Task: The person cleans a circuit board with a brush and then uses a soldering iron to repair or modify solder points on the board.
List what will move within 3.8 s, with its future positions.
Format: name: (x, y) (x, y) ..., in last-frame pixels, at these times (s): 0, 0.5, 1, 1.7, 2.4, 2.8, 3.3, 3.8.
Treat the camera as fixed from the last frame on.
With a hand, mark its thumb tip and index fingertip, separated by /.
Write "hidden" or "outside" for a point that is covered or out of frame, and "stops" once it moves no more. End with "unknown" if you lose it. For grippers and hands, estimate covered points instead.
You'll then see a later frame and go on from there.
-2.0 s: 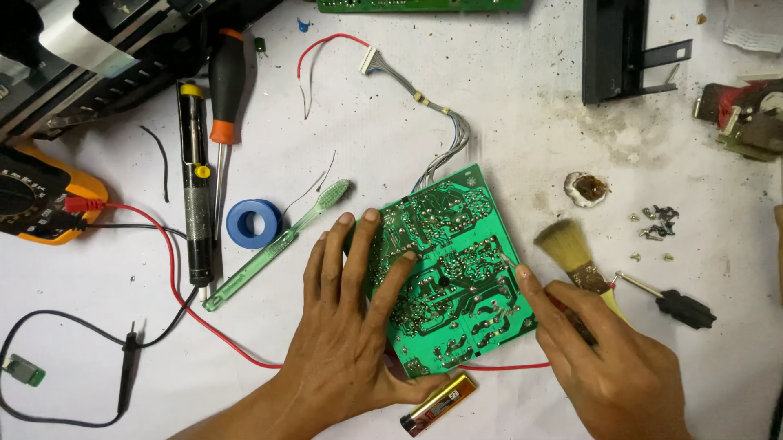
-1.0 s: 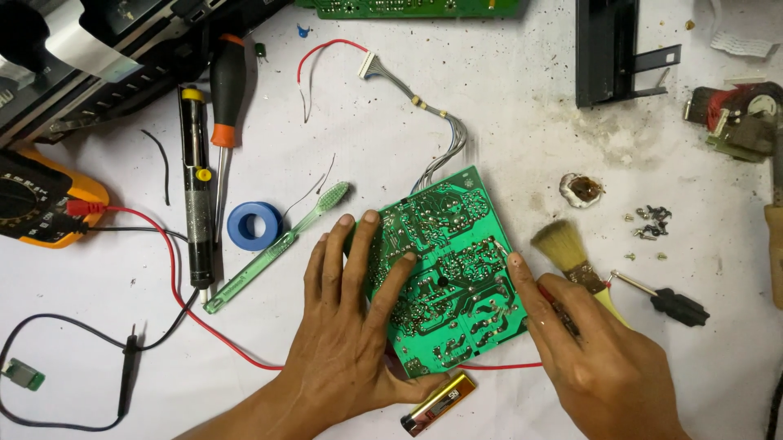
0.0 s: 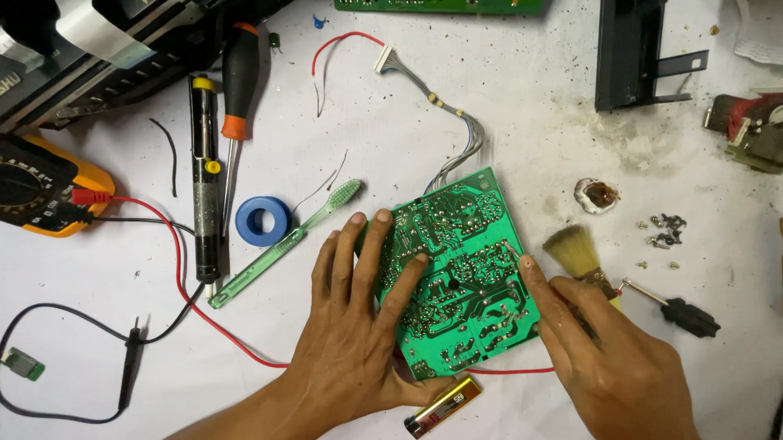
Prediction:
thin red-handled scraping tool: (559, 298) (560, 298) (561, 299) (586, 280) (590, 284) (576, 279) (570, 291) (587, 294)
right hand: (545, 301)/(529, 260) (550, 302)/(527, 259) (548, 301)/(529, 262) (576, 273)/(556, 241) (572, 281)/(552, 253) (550, 275)/(538, 249) (548, 286)/(529, 262) (558, 281)/(549, 258)

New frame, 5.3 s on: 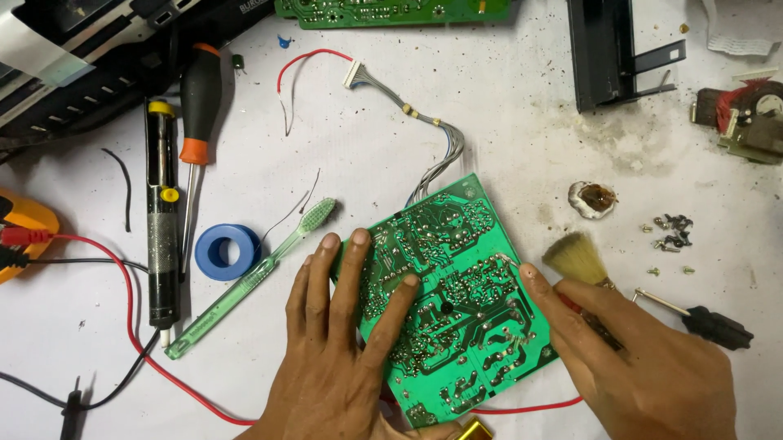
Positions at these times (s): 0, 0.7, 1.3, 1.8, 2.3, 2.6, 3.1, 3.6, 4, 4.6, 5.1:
thin red-handled scraping tool: (570, 306) (588, 327) (577, 327) (581, 329) (590, 333) (593, 343) (583, 343) (585, 343) (593, 334) (593, 321) (595, 322)
right hand: (554, 296)/(532, 267) (580, 325)/(549, 291) (564, 328)/(540, 292) (564, 326)/(542, 291) (580, 328)/(551, 295) (582, 353)/(579, 311) (595, 340)/(548, 304) (639, 355)/(547, 303) (622, 345)/(548, 299) (607, 322)/(546, 303) (606, 334)/(547, 304)

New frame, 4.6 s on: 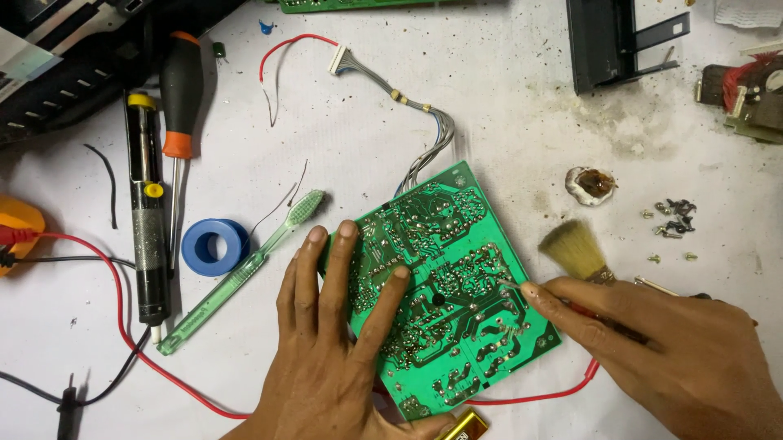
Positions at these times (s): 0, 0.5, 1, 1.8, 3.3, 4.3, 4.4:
thin red-handled scraping tool: (586, 313) (588, 314) (581, 315) (581, 326) (583, 334) (584, 322) (585, 324)
right hand: (601, 313)/(538, 295) (600, 326)/(539, 296) (598, 320)/(531, 289) (584, 332)/(534, 298) (592, 339)/(545, 294) (570, 328)/(539, 290) (580, 336)/(538, 292)

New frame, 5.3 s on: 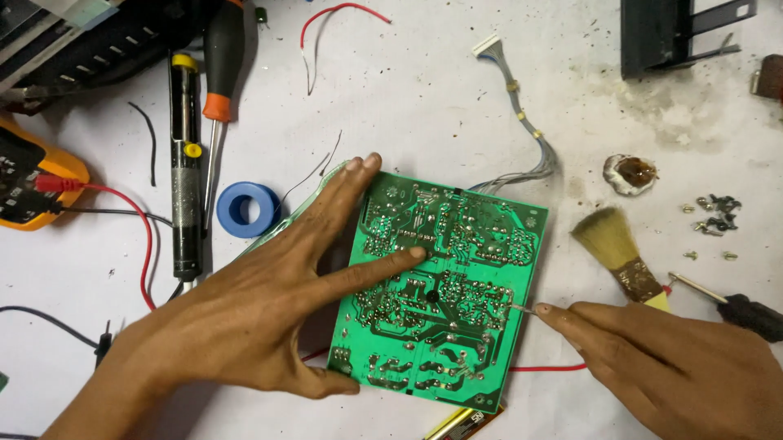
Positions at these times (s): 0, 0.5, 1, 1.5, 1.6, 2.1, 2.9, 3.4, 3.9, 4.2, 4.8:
thin red-handled scraping tool: (590, 330) (577, 366) (569, 367) (567, 365) (565, 367) (563, 368) (578, 355) (566, 353) (579, 345) (574, 342) (572, 339)
left hand: (363, 386)/(417, 254) (354, 382)/(404, 247) stops
right hand: (589, 352)/(564, 315) (584, 424)/(532, 344) (581, 432)/(527, 344) (562, 429)/(526, 335) (567, 427)/(526, 341) (579, 406)/(527, 335) (603, 363)/(531, 320) (585, 368)/(529, 309) (606, 352)/(535, 312) (592, 359)/(530, 307) (601, 342)/(530, 305)

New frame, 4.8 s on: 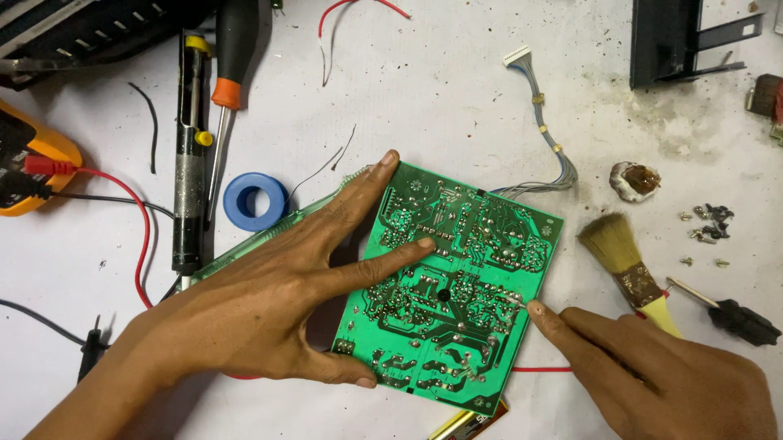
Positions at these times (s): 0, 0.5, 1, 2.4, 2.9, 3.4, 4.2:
thin red-handled scraping tool: (585, 342) (579, 339) (572, 332) (591, 323) (588, 320) (588, 322) (576, 320)
right hand: (612, 345)/(543, 308) (580, 372)/(534, 303) (574, 335)/(526, 303) (571, 330)/(551, 299) (581, 334)/(539, 295) (594, 335)/(542, 299) (544, 301)/(497, 278)

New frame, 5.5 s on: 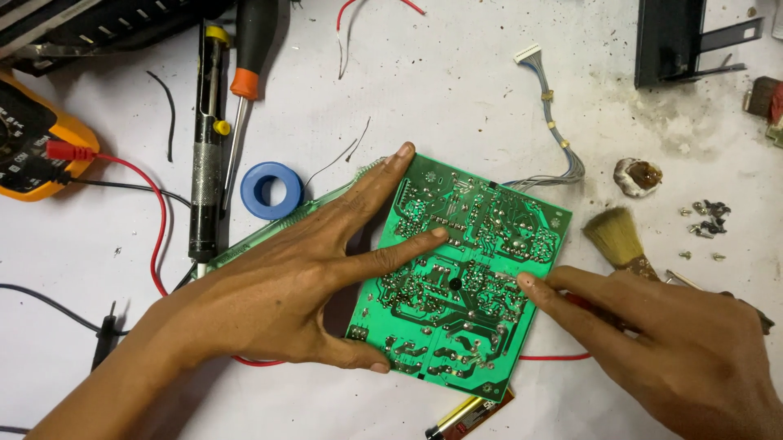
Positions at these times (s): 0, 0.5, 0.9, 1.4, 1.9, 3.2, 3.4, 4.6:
green circuit board with grey cable: (458, 276) (460, 278) (460, 278) (460, 279) (460, 276) (480, 288) (484, 293) (477, 293)
thin red-handled scraping tool: (582, 303) (601, 308) (606, 311) (610, 314) (607, 313) (598, 324) (594, 333) (578, 336)
left hand: (389, 369)/(446, 233) (386, 368)/(447, 231) (388, 368)/(448, 233) (386, 369)/(448, 233) (388, 369)/(447, 231) (425, 306)/(439, 250) (486, 401)/(447, 256) (448, 408)/(448, 252)
right hand: (574, 303)/(554, 291) (598, 312)/(557, 284) (624, 324)/(560, 291) (630, 324)/(566, 293) (615, 324)/(562, 292) (606, 343)/(581, 298) (608, 346)/(571, 306) (589, 350)/(555, 303)

